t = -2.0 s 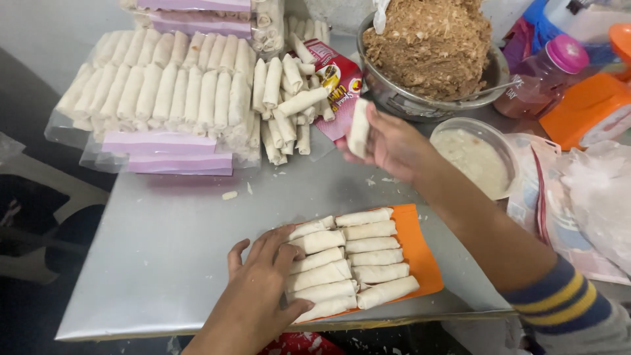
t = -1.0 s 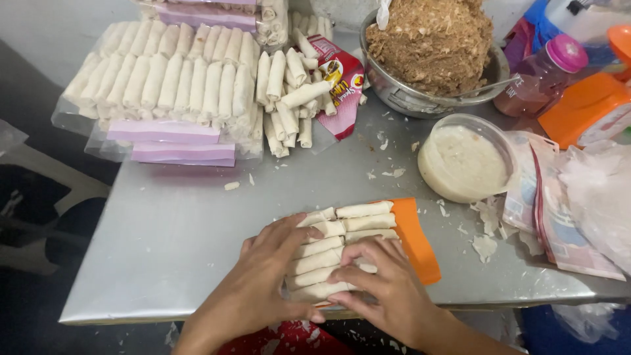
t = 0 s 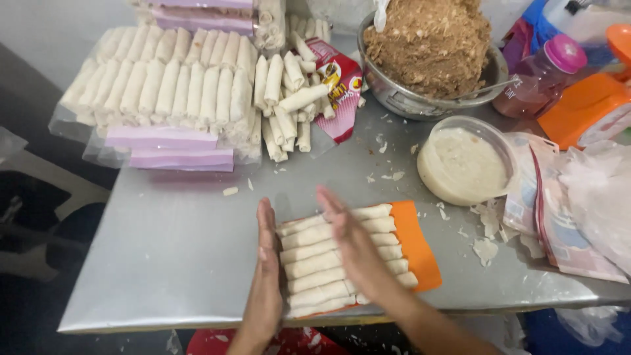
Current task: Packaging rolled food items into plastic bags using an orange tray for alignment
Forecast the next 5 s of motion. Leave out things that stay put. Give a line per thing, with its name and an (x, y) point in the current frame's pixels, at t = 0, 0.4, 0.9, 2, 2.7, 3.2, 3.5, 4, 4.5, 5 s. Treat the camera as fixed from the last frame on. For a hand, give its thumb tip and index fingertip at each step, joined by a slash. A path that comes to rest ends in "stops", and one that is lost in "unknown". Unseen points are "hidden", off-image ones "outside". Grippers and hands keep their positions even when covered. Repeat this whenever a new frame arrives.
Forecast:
spring roll: (304, 98) (304, 98) (304, 98) (374, 203) (358, 218) (356, 218) (366, 216) stops
spring roll: (294, 70) (294, 70) (294, 70) (294, 70) (294, 70) (294, 70) (294, 70) (294, 70) (296, 67) (388, 228)
left hand: (264, 249)/(260, 205) (272, 254)/(258, 207) (333, 230)/(326, 212) (325, 234)/(326, 214) (325, 234)/(327, 215) (326, 235)/(326, 214) (324, 236)/(327, 214) (351, 229)/(351, 226) (350, 228)/(352, 220) (352, 226)/(364, 218)
right hand: (341, 220)/(320, 189) (339, 217)/(317, 192) (356, 137)/(342, 120) (383, 207)/(365, 179) (360, 224)/(352, 208) (359, 235)/(354, 200) (372, 219)/(367, 209) (368, 221)/(358, 215) (289, 73)/(291, 69) (399, 228)/(393, 220)

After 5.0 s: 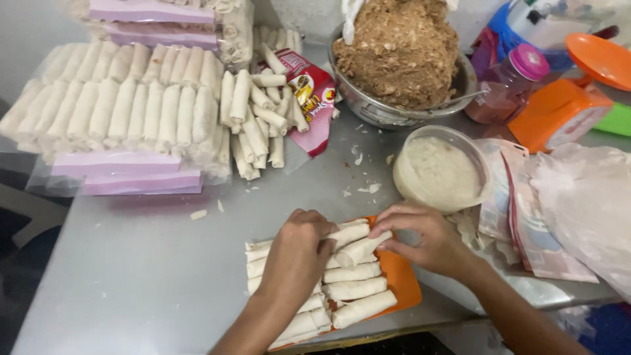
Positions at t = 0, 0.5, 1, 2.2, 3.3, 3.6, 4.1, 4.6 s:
spring roll: (363, 248) (349, 251) stops
spring roll: (240, 97) (240, 97) (239, 93) (352, 271) (354, 262) stops
spring roll: hidden hidden hidden (254, 130) (250, 131) (286, 150) (366, 275) (362, 280)
spring roll: (227, 99) (227, 99) (227, 99) (227, 99) (227, 99) (227, 99) (258, 114) (297, 133)
left hand: (329, 244)/(341, 235) (341, 260)/(340, 235) (338, 255)/(337, 233) (343, 250)/(337, 232) (345, 270)/(337, 232) (312, 205)/(305, 185) (217, 86)/(218, 83) (289, 149)/(298, 112)
right hand: (376, 246)/(369, 238) (361, 258)/(354, 235) (240, 139)/(229, 107) (374, 267)/(358, 258) (244, 153)/(258, 126) (299, 166)/(295, 143) (385, 279)/(380, 270) (391, 228)/(378, 205)

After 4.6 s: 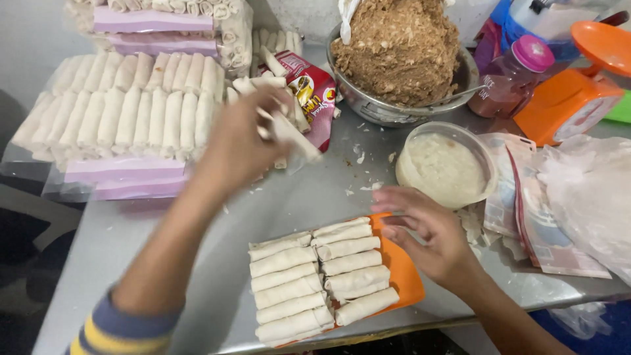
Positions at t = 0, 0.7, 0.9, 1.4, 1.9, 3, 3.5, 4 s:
clear plastic bag with red and pink label: (311, 99) (311, 99) (311, 99) (311, 99) (311, 99) (311, 99) (302, 108) (280, 175)
spring roll: (294, 135) (371, 295) (355, 296) (367, 291) (367, 291) (367, 291) hidden hidden
spring roll: hidden (235, 116) (235, 116) (238, 114) (314, 187) (372, 309) stops
left hand: (286, 151)/(294, 115) (342, 290)/(342, 274) (365, 316)/(343, 275) (357, 304)/(345, 274) (350, 305)/(342, 274) (382, 318)/(361, 234) (365, 298)/(334, 217) (245, 127)/(249, 121)
right hand: (389, 226)/(376, 203) (394, 303)/(386, 286) (372, 300)/(368, 286) (235, 139)/(245, 133) (345, 194)/(334, 181) (330, 160)/(322, 145) (308, 82)/(298, 75) (318, 96)/(327, 81)

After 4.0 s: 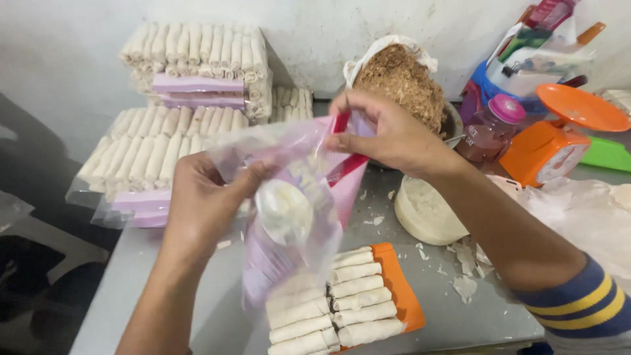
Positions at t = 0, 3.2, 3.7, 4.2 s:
orange tray: (347, 301) hidden hidden (337, 282)
clear plastic bag with red and pink label: (296, 202) hidden hidden (278, 281)
left hand: (274, 164)/(276, 160) (282, 296)/(364, 245) (283, 289)/(342, 224) (239, 328)/(197, 287)

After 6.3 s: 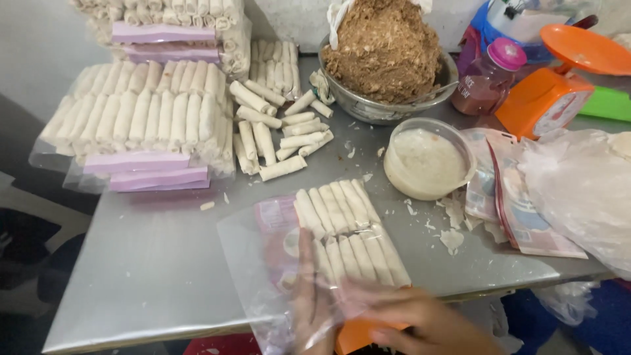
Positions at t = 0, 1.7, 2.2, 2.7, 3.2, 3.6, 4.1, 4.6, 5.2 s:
orange tray: (357, 281) hidden (403, 174) (302, 274) (324, 256) stops
clear plastic bag with red and pink label: (306, 261) (319, 249) (320, 248) (157, 234) (132, 230) stops
spring roll: (283, 168) (283, 168) (283, 168) (283, 168) (289, 168) (294, 241) (295, 247) (292, 247) (298, 259)
spring roll: (303, 140) (303, 140) (303, 140) (303, 140) (299, 141) (292, 209) (288, 234) (289, 232) (294, 243)
spring roll: hidden hidden hidden hidden hidden (310, 151) (314, 158) (296, 258) (298, 273)
spring roll: hidden hidden hidden hidden hidden (306, 127) (306, 127) (306, 127) (300, 146)
left hand: (359, 296)/(309, 264) (414, 278)/(380, 205) (264, 269)/(243, 219) (123, 199)/(133, 186) (270, 170)/(269, 167) (262, 249)/(277, 226) (280, 258)/(281, 245) (277, 255)/(282, 243) (290, 273)/(284, 257)

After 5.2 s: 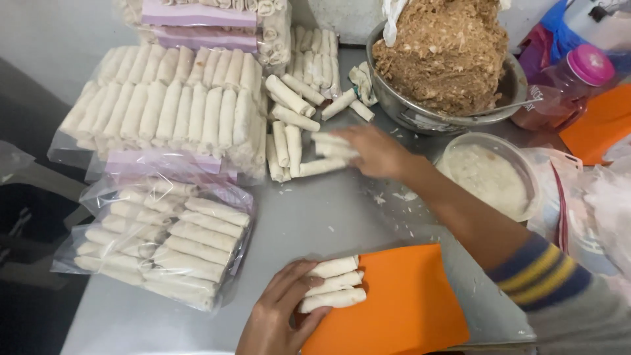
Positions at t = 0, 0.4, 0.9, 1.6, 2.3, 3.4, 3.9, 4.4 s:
orange tray: (385, 304) (385, 304) (385, 304) (385, 304) (385, 304) (336, 311) (323, 295) (323, 295)
spring roll: (332, 267) (332, 267) (332, 267) (332, 267) (324, 268) hidden hidden (260, 267)
spring roll: (336, 151) (380, 196) (358, 331) (350, 314) (340, 314) hidden hidden hidden
spring roll: hidden (324, 251) (307, 239) (355, 336) (344, 329) hidden hidden hidden
spring roll: hidden (348, 217) (348, 217) (343, 237) outside (300, 353) stops
spring roll: hidden (341, 203) (341, 203) (341, 203) (341, 203) (346, 259) (334, 246) (338, 244)
spring roll: (296, 118) (296, 118) (296, 118) (296, 118) (296, 118) (296, 118) (359, 196) (358, 271)
left hand: (327, 304)/(321, 284) (319, 260)/(328, 251) (292, 253)/(303, 239) (333, 354)/(330, 335) (277, 299)/(289, 250) (313, 289)/(324, 262) (304, 280)/(312, 252) (309, 252)/(323, 250)
right hand: (347, 160)/(330, 132) (375, 204)/(375, 194) (364, 346)/(366, 327) (350, 235)/(335, 231) (364, 276)/(331, 247) (341, 251)/(341, 247) (370, 214)/(357, 165) (359, 276)/(362, 262)

